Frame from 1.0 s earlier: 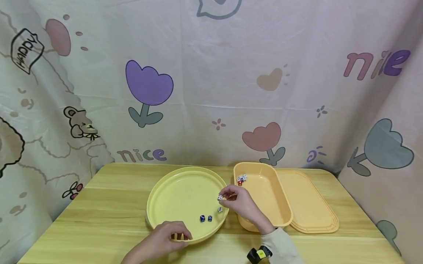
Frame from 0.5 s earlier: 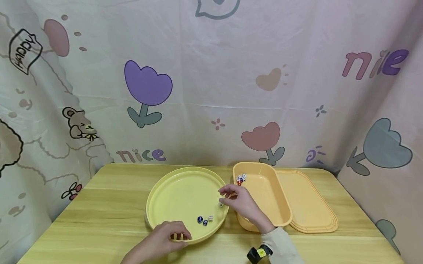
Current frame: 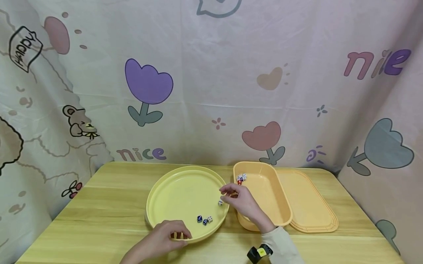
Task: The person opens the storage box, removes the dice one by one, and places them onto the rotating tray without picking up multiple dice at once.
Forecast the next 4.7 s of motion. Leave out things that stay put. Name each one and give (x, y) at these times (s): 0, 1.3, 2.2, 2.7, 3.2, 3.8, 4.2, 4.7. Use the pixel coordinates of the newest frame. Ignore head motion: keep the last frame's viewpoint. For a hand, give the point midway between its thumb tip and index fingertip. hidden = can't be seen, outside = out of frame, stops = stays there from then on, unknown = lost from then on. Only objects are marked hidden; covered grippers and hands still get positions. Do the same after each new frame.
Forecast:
right hand: (216, 196) (238, 165) (239, 180) (238, 184) stops

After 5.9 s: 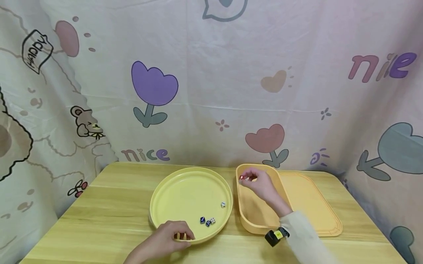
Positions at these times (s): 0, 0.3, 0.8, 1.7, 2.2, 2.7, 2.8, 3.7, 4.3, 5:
red die: (241, 177) (234, 188) (223, 201) (218, 209) stops
right hand: (237, 182) (230, 192) (218, 206) (216, 205) (220, 201) (220, 199) (222, 195) (249, 167) (247, 178) (244, 182)

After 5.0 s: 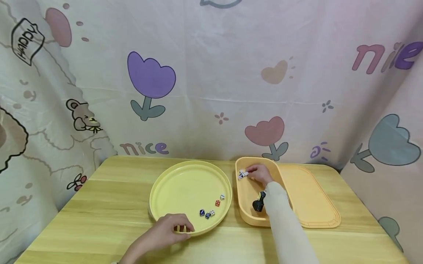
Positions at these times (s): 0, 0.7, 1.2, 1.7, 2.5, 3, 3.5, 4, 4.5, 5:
white die: (246, 173) (246, 172) (247, 172) (246, 166) (238, 176) (229, 189) (223, 194) (220, 209) stops
right hand: (243, 176) (243, 176) (244, 175) (242, 168) (234, 180) (224, 194) (219, 198) (220, 193) (220, 193) (223, 184)

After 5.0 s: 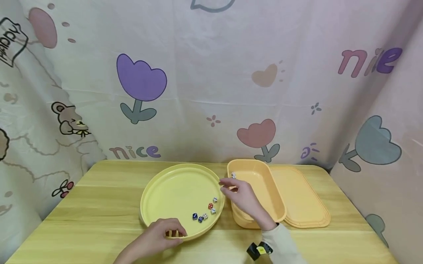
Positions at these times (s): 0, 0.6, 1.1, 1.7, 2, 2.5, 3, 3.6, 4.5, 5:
white die: (234, 182) (234, 182) (234, 182) (234, 182) (234, 182) (234, 182) (235, 182) (237, 180) (228, 173) (212, 191)
right hand: (216, 186) (227, 165) (231, 165) (232, 178) (231, 185) (230, 186) (231, 186) (234, 184) (224, 177) (206, 194)

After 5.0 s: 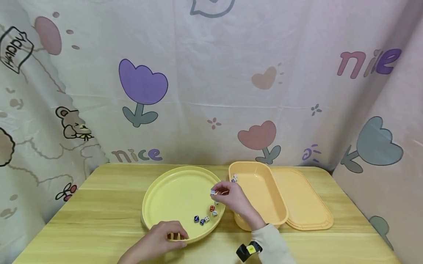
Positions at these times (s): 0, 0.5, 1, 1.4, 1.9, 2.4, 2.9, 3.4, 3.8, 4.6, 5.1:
white die: (213, 193) (203, 201) (204, 200) (209, 214) stops
right hand: (207, 196) (197, 204) (199, 204) (200, 200) (201, 200) (207, 187) (224, 164) (232, 169) (237, 177) (233, 178) (232, 181)

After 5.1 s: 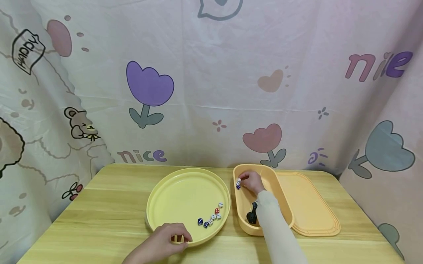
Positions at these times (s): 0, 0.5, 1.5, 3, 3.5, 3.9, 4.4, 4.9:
white die: (239, 180) (240, 177) (228, 177) (207, 206) (208, 213) stops
right hand: (236, 183) (237, 180) (224, 181) (202, 207) (204, 207) (203, 208) (216, 187) (233, 173)

